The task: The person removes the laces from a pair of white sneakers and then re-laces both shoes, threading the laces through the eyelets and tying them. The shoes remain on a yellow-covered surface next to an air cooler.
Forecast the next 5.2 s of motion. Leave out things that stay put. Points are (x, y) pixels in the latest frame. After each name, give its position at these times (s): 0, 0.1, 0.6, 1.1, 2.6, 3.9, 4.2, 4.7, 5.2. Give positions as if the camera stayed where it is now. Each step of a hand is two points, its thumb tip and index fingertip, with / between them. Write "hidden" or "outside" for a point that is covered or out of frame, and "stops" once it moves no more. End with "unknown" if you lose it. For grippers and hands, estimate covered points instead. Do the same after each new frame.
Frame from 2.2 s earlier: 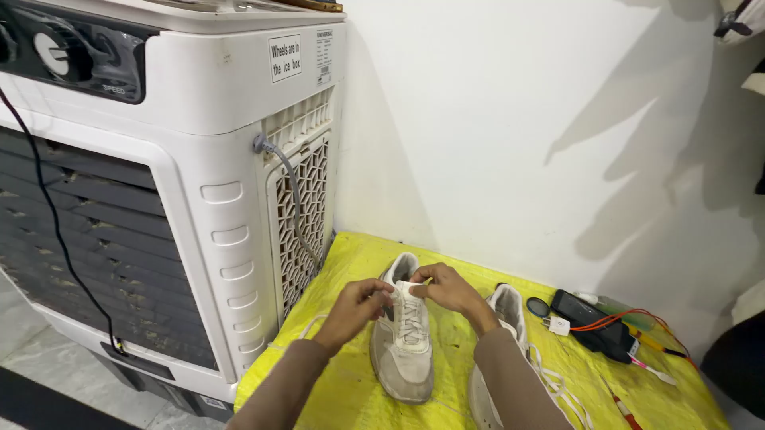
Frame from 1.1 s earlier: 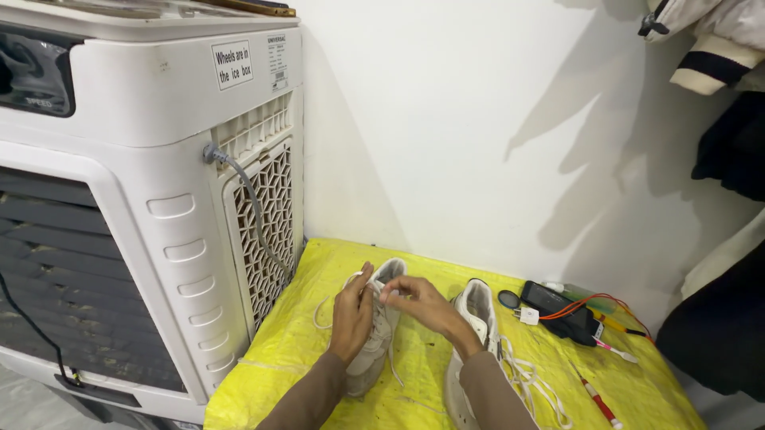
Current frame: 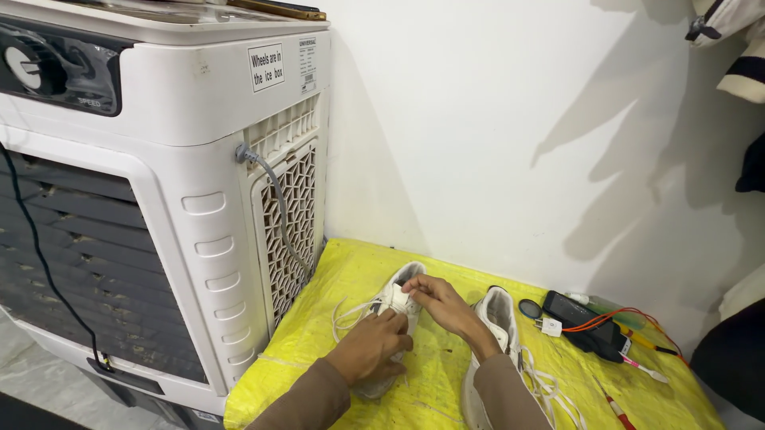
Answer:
white sneaker: (390, 320) (391, 320) (388, 336) (387, 334) stops
white shoelace: (356, 313) (358, 312) (399, 315) (398, 314) (397, 310) (401, 315) (392, 314) (396, 312) (390, 312)
left hand: (402, 373)/(406, 353) (394, 371)/(399, 355) (400, 303)/(402, 298) (402, 302)/(400, 300) (410, 312)/(409, 302) (394, 298)/(406, 291) (376, 309)/(387, 286) (373, 289)/(373, 285) (397, 285)/(404, 288)
right hand: (412, 295)/(405, 295) (414, 295)/(405, 290) (424, 308)/(410, 299) (415, 307)/(411, 302) (424, 310)/(414, 294) (446, 338)/(455, 330) (417, 317)/(421, 311) (484, 306)/(463, 331) (427, 254)/(415, 269)

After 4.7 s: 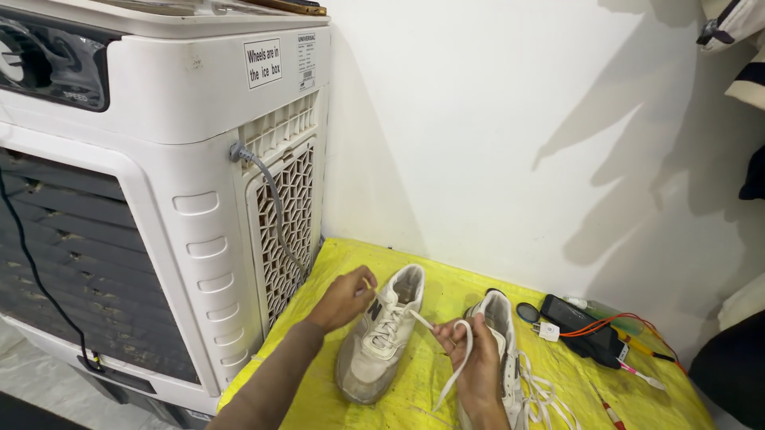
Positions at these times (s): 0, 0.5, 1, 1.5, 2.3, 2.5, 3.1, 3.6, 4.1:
left hand: (371, 292)/(371, 288) (396, 291)/(403, 294) (390, 272)/(393, 267) (398, 297)/(404, 298) (393, 293)/(394, 297) (363, 271)/(370, 273) (372, 311)/(370, 302) (365, 278)/(381, 289) (374, 273)/(380, 283)
right hand: (484, 313)/(462, 338) (427, 259)/(414, 273) (401, 300)/(387, 287) (415, 305)/(399, 299) (401, 295)/(395, 286) (414, 286)/(403, 284) (429, 339)/(431, 308) (417, 308)/(410, 314) (421, 286)/(414, 310)

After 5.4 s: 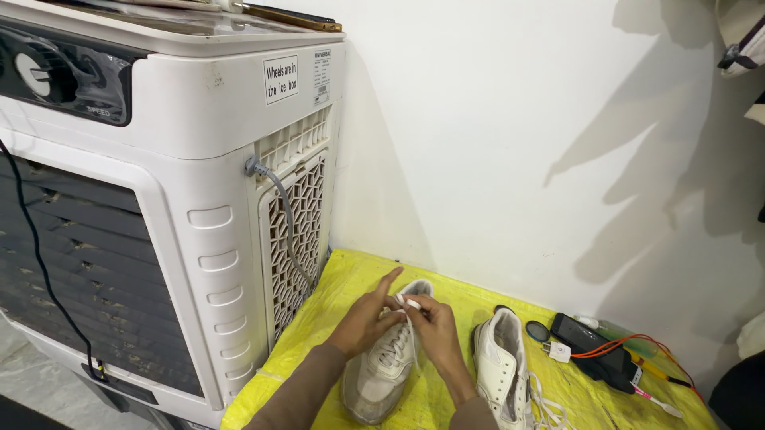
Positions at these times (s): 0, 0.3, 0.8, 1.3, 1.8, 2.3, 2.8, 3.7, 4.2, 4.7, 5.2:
white sneaker: (385, 358) (385, 358) (385, 358) (385, 358) (395, 361) (437, 369) stops
white sneaker: (502, 370) (502, 370) (502, 370) (502, 370) (502, 370) (502, 370) (570, 426) (554, 418) stops
white shoelace: (547, 408) (547, 408) (547, 408) (547, 408) (547, 408) (547, 408) (547, 408) outside outside outside outside
left hand: (402, 317)/(399, 268) (396, 307)/(402, 291) (400, 304)/(402, 305) (369, 302)/(377, 297) (423, 313)/(422, 303) (509, 344)/(496, 325) (530, 394)/(527, 347) outside/(601, 429) (544, 401)/(543, 367) (539, 404)/(533, 409) (518, 395)/(514, 385)
right hand: (406, 306)/(399, 297) (403, 321)/(402, 317) (403, 313)/(416, 311) (420, 338)/(432, 343) (478, 366)/(480, 355) (562, 416)/(574, 397) (538, 418)/(560, 393) (633, 423)/(627, 403) (608, 418)/(601, 407) (607, 428)/(605, 422) (526, 407)/(517, 402)

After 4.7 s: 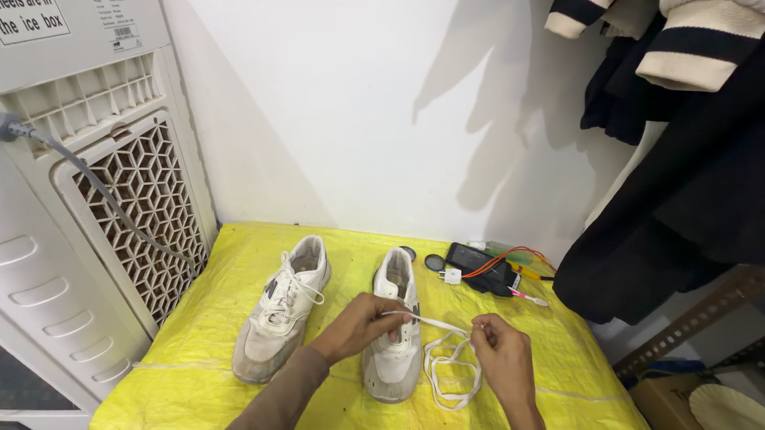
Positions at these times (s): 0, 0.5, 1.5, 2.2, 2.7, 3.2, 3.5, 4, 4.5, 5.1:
white sneaker: (393, 330) (393, 330) (389, 324) (383, 324) (381, 330) (380, 325) (377, 325) (374, 327) stops
white shoelace: (449, 356) (426, 376) (455, 358) (455, 362) (457, 375) (388, 332) (375, 331) (367, 333) (374, 337) (359, 336)
left hand: (406, 321)/(406, 328) (390, 319)/(387, 311) (372, 337)/(374, 331) (342, 313)/(346, 312) (366, 320)/(367, 314) (363, 337)/(347, 339) (316, 299)/(327, 309) (335, 363)/(339, 336) (356, 323)/(346, 310) (294, 266)/(294, 288)
right hand: (474, 326)/(475, 322) (406, 328)/(401, 326) (387, 338)/(390, 338) (379, 341)/(380, 337) (383, 337)/(385, 332) (387, 339)/(388, 333) (394, 335)/(396, 327) (367, 339)/(372, 330) (393, 345)/(401, 343) (392, 347)/(398, 344)

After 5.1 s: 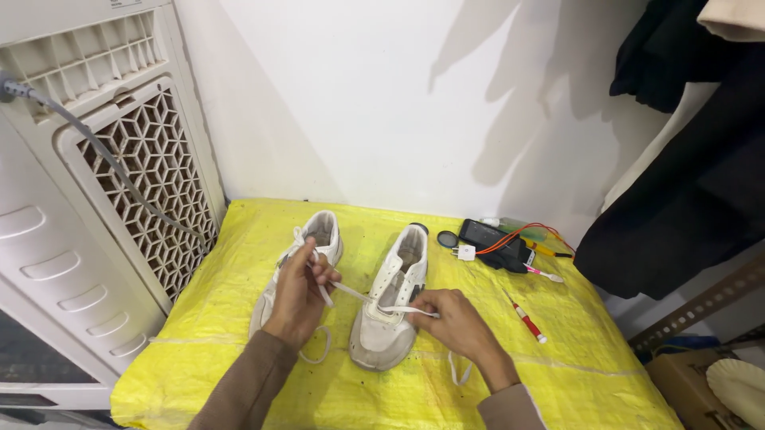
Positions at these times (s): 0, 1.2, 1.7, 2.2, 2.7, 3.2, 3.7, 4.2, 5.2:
white shoelace: (380, 307) (395, 280) (402, 289) (342, 271) (348, 283) (349, 282) (403, 308) (403, 318) (412, 322)
left hand: (312, 236)/(313, 258) (395, 288)/(401, 271) (370, 303)/(398, 266) (399, 315)/(399, 301) (376, 311)/(380, 304) (378, 302)/(379, 299) (394, 309)/(396, 307) (397, 311)/(401, 309) (392, 339)/(383, 277)
right hand: (412, 318)/(417, 315) (395, 282)/(399, 282) (402, 301)/(405, 308) (411, 294)/(399, 259) (410, 302)/(397, 287) (408, 307)/(406, 296) (411, 306)/(415, 296) (410, 321)/(413, 318) (459, 323)/(474, 298)

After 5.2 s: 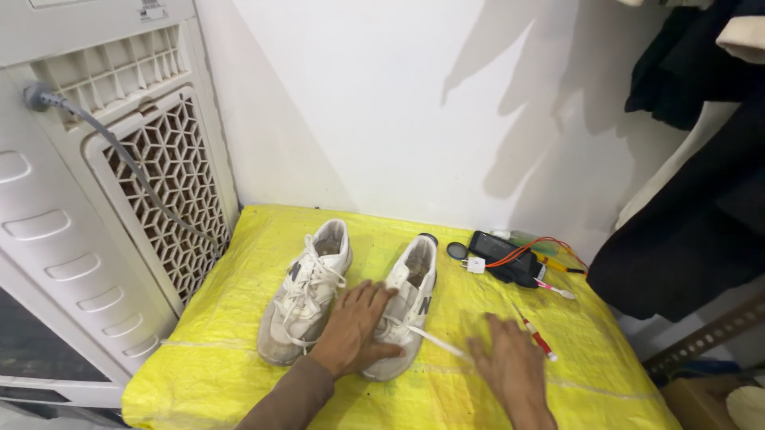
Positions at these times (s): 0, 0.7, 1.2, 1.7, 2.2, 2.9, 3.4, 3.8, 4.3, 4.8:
white shoelace: (424, 336) (446, 344) (396, 286) (424, 306) (397, 294) (414, 320) (399, 330) (409, 328) (411, 321) (418, 327)
left hand: (404, 352)/(396, 288) (379, 332)/(390, 286) (367, 245)/(395, 245) (357, 271)/(345, 251) (359, 276)/(360, 280) (406, 318)/(409, 307) (398, 320)/(404, 310) (395, 313)/(397, 311) (408, 319)/(407, 317) (414, 332)/(416, 299)
right hand: (472, 339)/(488, 314) (492, 312)/(488, 323) (386, 309)/(377, 313) (476, 299)/(472, 294) (430, 304)/(423, 304) (425, 302)/(414, 268) (428, 296)/(416, 274) (423, 314)/(421, 306) (419, 311)/(423, 306) (428, 317)/(422, 321)

